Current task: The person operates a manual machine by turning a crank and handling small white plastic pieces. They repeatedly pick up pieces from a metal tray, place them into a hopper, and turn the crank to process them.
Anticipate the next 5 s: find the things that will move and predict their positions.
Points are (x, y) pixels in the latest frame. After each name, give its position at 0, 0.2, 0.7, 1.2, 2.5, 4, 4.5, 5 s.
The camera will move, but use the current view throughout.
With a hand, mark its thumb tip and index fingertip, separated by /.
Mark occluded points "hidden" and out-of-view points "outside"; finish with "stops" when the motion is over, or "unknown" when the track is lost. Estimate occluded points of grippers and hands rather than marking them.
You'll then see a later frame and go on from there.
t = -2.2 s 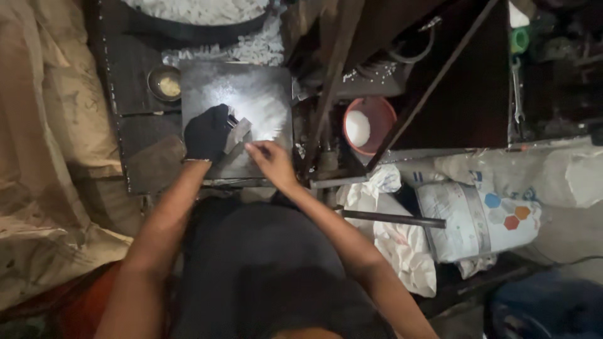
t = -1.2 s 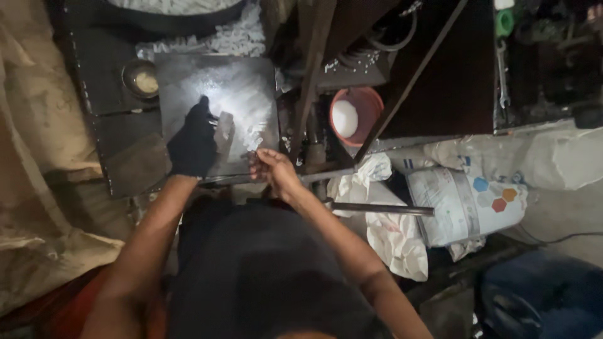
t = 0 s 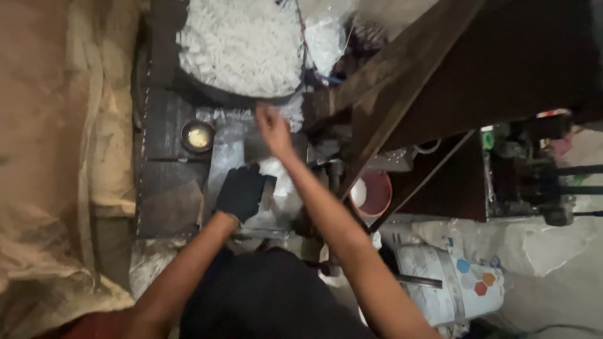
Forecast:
metal mold plate with pins: hidden hidden (257, 196) (243, 195) (175, 260) (248, 239) (235, 247) (186, 274)
left hand: (255, 196)/(260, 185) (258, 197)/(260, 185) (256, 221)/(260, 165) (247, 211)/(240, 181) (158, 254)/(170, 244) (241, 220)/(251, 219) (225, 227)/(236, 225) (171, 261)/(180, 260)
right hand: (262, 114)/(261, 111) (274, 185)/(272, 179) (348, 231)/(350, 224) (356, 231)/(358, 224) (189, 164)/(192, 132) (284, 251)/(268, 229) (266, 251)/(247, 237) (216, 196)/(211, 179)

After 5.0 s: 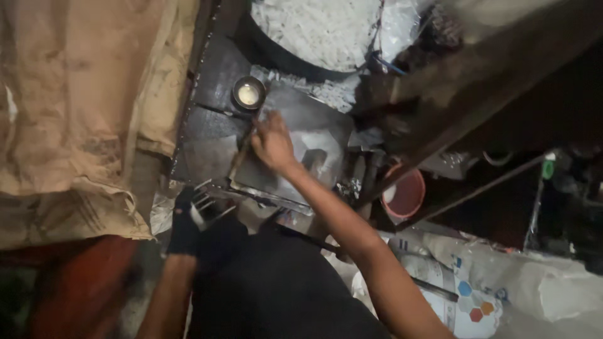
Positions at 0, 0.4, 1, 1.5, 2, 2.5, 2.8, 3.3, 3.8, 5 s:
metal mold plate with pins: (204, 209) (185, 217) (230, 175) (287, 188) (289, 205) (282, 172) (292, 150) (288, 153) (300, 146) (305, 154)
left hand: (194, 192)/(201, 194) (166, 204)/(177, 206) (222, 154)/(233, 159) (279, 164)/(290, 171) (284, 180)/(292, 184) (287, 182)/(282, 152) (290, 179)/(297, 135) (276, 177)/(291, 133) (285, 176)/(303, 131) (266, 175)/(266, 161)
right hand: (254, 141)/(254, 123) (228, 105)/(242, 76) (275, 167)/(274, 146) (312, 197)/(297, 177) (311, 207)/(301, 183) (321, 226)/(316, 208) (323, 215)/(327, 198) (303, 187)/(328, 148) (293, 173)/(329, 149) (310, 193)/(303, 163)

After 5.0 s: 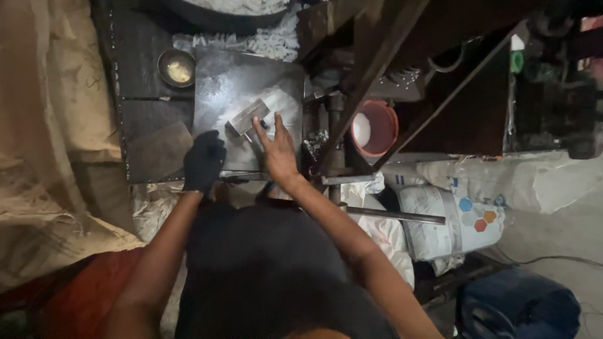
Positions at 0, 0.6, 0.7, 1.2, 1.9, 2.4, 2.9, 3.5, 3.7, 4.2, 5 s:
metal mold plate with pins: (243, 113) (243, 113) (243, 113) (243, 113) (243, 113) (242, 100) (246, 107) (267, 90) (291, 68) hidden hidden
thick metal mold block: (250, 119) (250, 119) (250, 119) (250, 119) (250, 119) (249, 105) (251, 113) (272, 95) (295, 73) hidden hidden
flat metal mold end plate: hidden hidden hidden hidden (278, 125) (264, 130) (255, 122) (277, 101) (298, 81) hidden hidden
left hand: (221, 147)/(216, 132) (244, 154)/(251, 151) (259, 144)/(268, 140) (311, 96)/(306, 83) (276, 142)/(269, 127) (238, 102)/(232, 94) (238, 99)/(238, 110) (269, 118)/(258, 84) (291, 94)/(284, 64) (315, 80)/(305, 68) (241, 124)/(245, 119)
right hand: (275, 150)/(254, 120) (266, 162)/(262, 139) (265, 172)/(259, 152) (350, 147)/(351, 146) (327, 155)/(323, 153) (256, 131)/(277, 109) (255, 119)/(268, 107) (350, 144)/(353, 139) (347, 137)/(349, 138) (348, 138)/(349, 139) (364, 198)/(376, 189)

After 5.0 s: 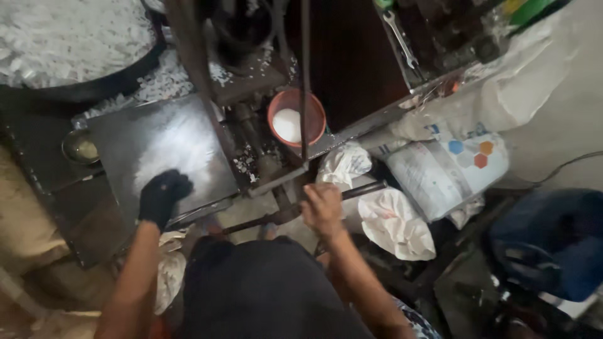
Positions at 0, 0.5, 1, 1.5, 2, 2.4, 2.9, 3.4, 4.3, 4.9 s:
metal crank bar: (287, 212) (286, 212) (289, 227) (283, 239) (295, 214) (293, 219) stops
thin dark-handled control lever: (531, 30) (531, 30) (531, 30) (531, 30) (531, 30) (531, 30) (527, 2) (527, 10) (541, 12) (537, 38)
left hand: (172, 181)/(177, 175) (201, 244)/(192, 232) (209, 260)/(196, 244) (236, 264)/(236, 258) (245, 184)/(237, 165) (244, 159)/(248, 156) (246, 160)/(249, 159) (248, 161)/(254, 161) (247, 158)/(253, 167) (249, 164)/(248, 162)
right hand: (302, 202)/(305, 190) (287, 202)/(287, 195) (399, 169)/(396, 169) (361, 164)/(367, 172) (378, 148)/(380, 151) outside outside outside outside (547, 14)/(543, 26)

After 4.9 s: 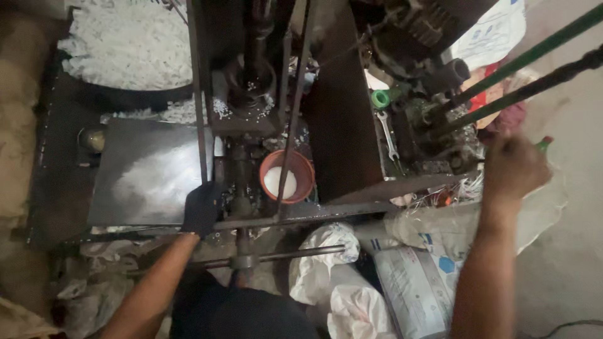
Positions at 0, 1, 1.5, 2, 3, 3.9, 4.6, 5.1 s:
metal crank bar: (243, 261) (252, 264) (256, 260) (242, 250) (248, 246) stops
left hand: (221, 188)/(222, 187) (178, 265)/(177, 248) (179, 267)/(177, 263) (183, 269)/(178, 263) (154, 198)/(165, 199) (233, 147)/(228, 132) (167, 175)/(149, 151) (165, 172)/(148, 149)
right hand: (506, 141)/(504, 151) (411, 211)/(432, 199) (359, 232)/(352, 239) (238, 257)/(237, 264) (248, 146)/(254, 142) (267, 149)/(263, 149) (256, 146)/(259, 147) (254, 153)/(259, 146)

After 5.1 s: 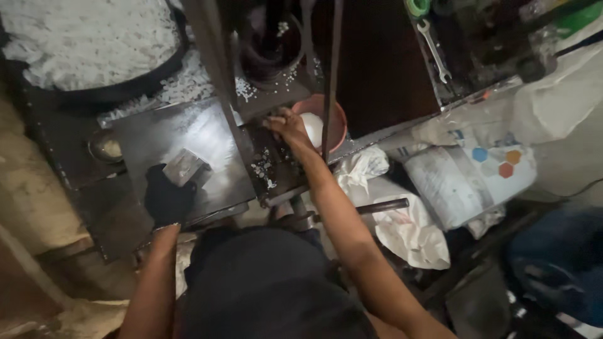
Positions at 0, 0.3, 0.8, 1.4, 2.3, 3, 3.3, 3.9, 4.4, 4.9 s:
flat metal mold end plate: (193, 172) (192, 179) (189, 180) (188, 181) (186, 181) (187, 183) (187, 183) (187, 183) (187, 183) (191, 179)
left hand: (194, 182)/(165, 165) (194, 187)/(166, 170) (192, 186)/(162, 172) (192, 186)/(160, 171) (186, 187)/(157, 175) (162, 214)/(164, 209) (163, 213)/(165, 209) (162, 211)/(169, 208) (159, 213)/(162, 209) (168, 214)/(171, 209)
right hand: (271, 123)/(273, 113) (315, 115)/(317, 113) (269, 125)/(278, 118) (272, 132)/(270, 129) (202, 170)/(206, 145) (216, 166)/(208, 154) (217, 174)/(211, 164) (290, 192)/(290, 187) (285, 198)/(283, 195) (179, 200)/(207, 159)

